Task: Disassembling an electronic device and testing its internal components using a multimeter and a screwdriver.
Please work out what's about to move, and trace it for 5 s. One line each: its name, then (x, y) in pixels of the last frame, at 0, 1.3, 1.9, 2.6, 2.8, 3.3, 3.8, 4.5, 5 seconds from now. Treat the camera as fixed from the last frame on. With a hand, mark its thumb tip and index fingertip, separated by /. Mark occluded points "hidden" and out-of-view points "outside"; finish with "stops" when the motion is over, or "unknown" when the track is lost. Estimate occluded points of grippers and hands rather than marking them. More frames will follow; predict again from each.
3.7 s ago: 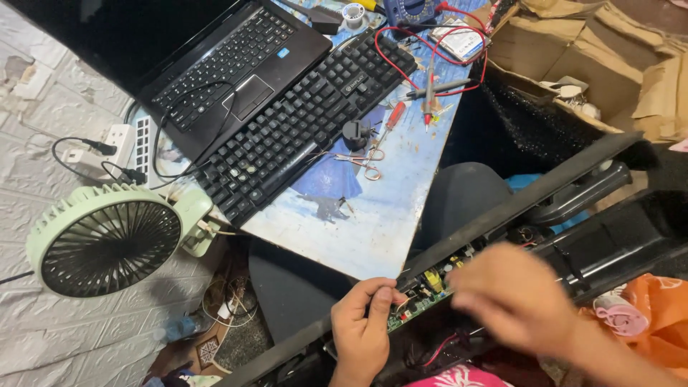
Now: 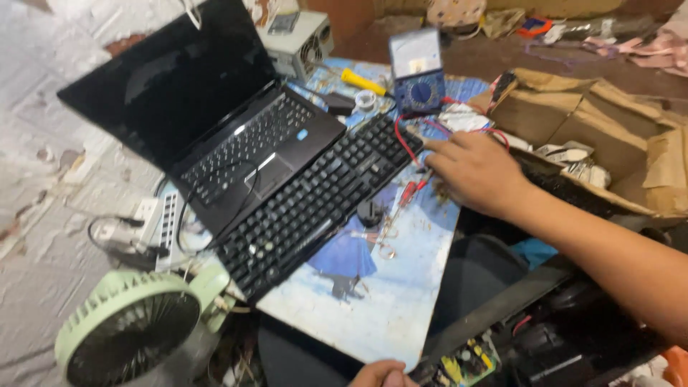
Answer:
red-tipped multimeter probe with red lead: hidden (426, 378) (453, 377) (424, 366) (428, 369) (462, 355) (439, 386) stops
gray multimeter probe with black lead: (432, 143) (405, 375) (414, 361) (405, 357) (410, 362) (418, 353) (425, 347) stops
right hand: (438, 172)/(433, 164) (433, 359)/(424, 362) (442, 364)/(422, 336) (426, 356)/(418, 346) (433, 358)/(421, 344) (462, 370)/(435, 340) outside/(415, 370) outside outside/(421, 378)

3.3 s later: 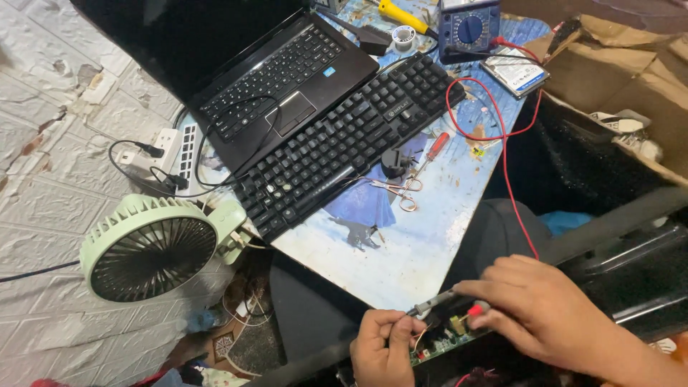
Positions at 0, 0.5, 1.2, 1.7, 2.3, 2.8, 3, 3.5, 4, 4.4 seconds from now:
red-tipped multimeter probe with red lead: (478, 309) (449, 335) (447, 332) (450, 335) (446, 329) (447, 327) (484, 249) (490, 16) (479, 20) (480, 104)
left hand: (403, 313)/(406, 317) (404, 314)/(405, 318) (403, 314)/(405, 319) (403, 312)/(405, 318) (404, 312)/(406, 319) (404, 313)/(405, 321) (403, 315)/(401, 317) (403, 338)/(404, 333) (400, 337)/(397, 329) (409, 320)/(420, 327)
right hand: (475, 322)/(450, 292) (450, 338)/(425, 318) (447, 339)/(432, 335) (451, 339)/(430, 326) (446, 333)/(427, 328) (449, 326)/(428, 321) (484, 256)/(469, 244) (479, 31)/(493, 15) (476, 35)/(479, 17) (488, 104)/(479, 117)

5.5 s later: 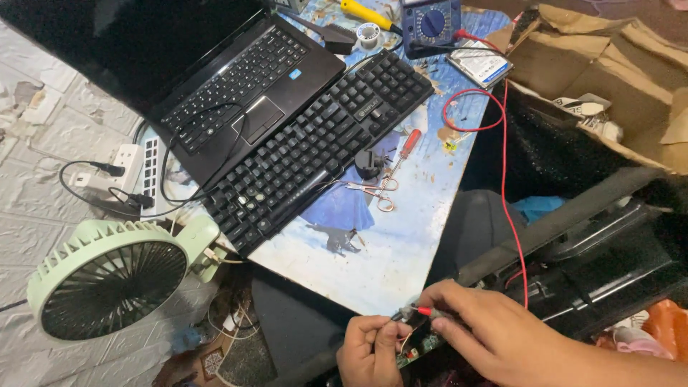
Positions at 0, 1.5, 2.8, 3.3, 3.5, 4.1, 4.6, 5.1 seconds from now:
red-tipped multimeter probe with red lead: (430, 313) (410, 324) (429, 339) (430, 338) (459, 290) (445, 18) (439, 23) (493, 240)
gray multimeter probe with black lead: (410, 309) (415, 304) (425, 300) (425, 301) (419, 306) (423, 308) stops
left hand: (389, 318)/(392, 322) (395, 320)/(390, 321) (393, 315)/(392, 322) (392, 319)/(391, 322) (391, 325)/(392, 315) (393, 336)/(397, 328) (385, 336)/(387, 318) (392, 326)/(393, 317)
right hand: (433, 321)/(422, 312) (424, 335)/(410, 321) (434, 342)/(416, 340) (435, 340)/(415, 330) (449, 305)/(439, 291) (435, 26)/(450, 16) (444, 25)/(450, 19) (486, 246)/(444, 205)

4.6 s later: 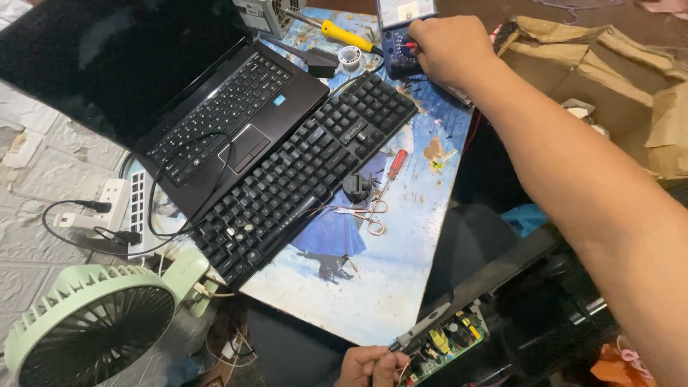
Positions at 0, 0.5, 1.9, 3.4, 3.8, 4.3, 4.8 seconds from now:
red-tipped multimeter probe with red lead: (415, 46) (476, 270) (424, 365) (425, 363) (439, 343) (420, 242) (461, 243)
gray multimeter probe with black lead: (423, 326) (422, 326) (418, 324) (419, 322) (407, 334) hidden hidden
circuit board's thin red and white wires: (405, 368) (405, 369) (400, 368) (401, 368) (405, 366) (415, 382) outside
left hand: (385, 358)/(386, 339) (389, 350)/(390, 339) (385, 343)/(386, 349) (387, 343)/(387, 347) (391, 346)/(392, 347) (418, 375)/(421, 372) (413, 376)/(413, 370)
right hand: (420, 47)/(426, 41) (469, 277)/(426, 234) (421, 366)/(410, 358) (420, 364)/(410, 361) (427, 357)/(411, 339) (420, 254)/(403, 232) (450, 261)/(454, 253)

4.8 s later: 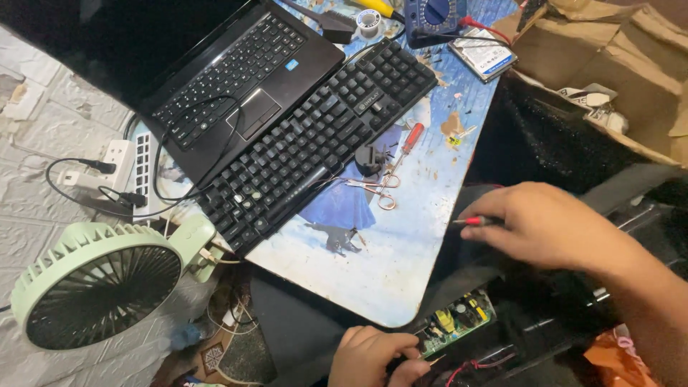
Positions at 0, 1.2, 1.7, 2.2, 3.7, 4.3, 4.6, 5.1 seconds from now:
red-tipped multimeter probe with red lead: (479, 221) (515, 82) (549, 71) (556, 49) (635, 52) (519, 207) (519, 181) (490, 280)
gray multimeter probe with black lead: hidden hidden hidden hidden hidden hidden (462, 251) (376, 244)
left hand: (423, 349)/(422, 344) (566, 309)/(553, 292) (546, 147)/(486, 128) (514, 174)/(508, 154) (533, 158)/(541, 146) outside/(666, 275) outside (360, 222)/(375, 200)
right hand: (467, 238)/(471, 231) (500, 98)/(503, 106) (515, 100)/(507, 94) (524, 80)/(517, 71) (589, 61)/(564, 89) (508, 238)/(519, 244) (517, 210)/(464, 208) (490, 301)/(474, 302)

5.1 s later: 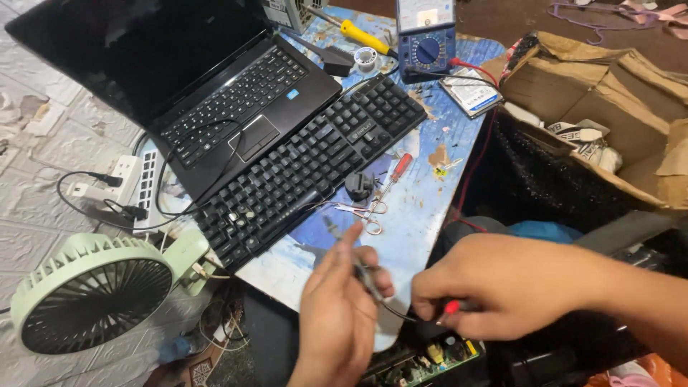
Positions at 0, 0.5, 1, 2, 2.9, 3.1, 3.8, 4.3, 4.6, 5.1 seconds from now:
red-tipped multimeter probe with red lead: (457, 306) (341, 209) (342, 189) (348, 200) (348, 199) (352, 194) (365, 209) (356, 213) stops
gray multimeter probe with black lead: (358, 266) (315, 268) (322, 262) (338, 270) (338, 273) (338, 263) (343, 264) stops
black power adapter's thin wires: (342, 207) (342, 207) (322, 198) (332, 202) (332, 202) (338, 211) (342, 211) (339, 213) stops
left hand: (342, 244)/(358, 223) (298, 245)/(281, 219) (300, 232)/(294, 210) (328, 233)/(322, 220) (322, 232)/(324, 228) (324, 229)/(326, 224) stops
right hand: (455, 326)/(441, 326) (331, 215)/(326, 199) (330, 194)/(324, 189) (340, 203)/(335, 195) (335, 202)/(334, 197) (332, 203)/(334, 195) (348, 220)/(327, 201) (343, 225)/(326, 211) (343, 225)/(326, 217) (347, 221)/(333, 216)

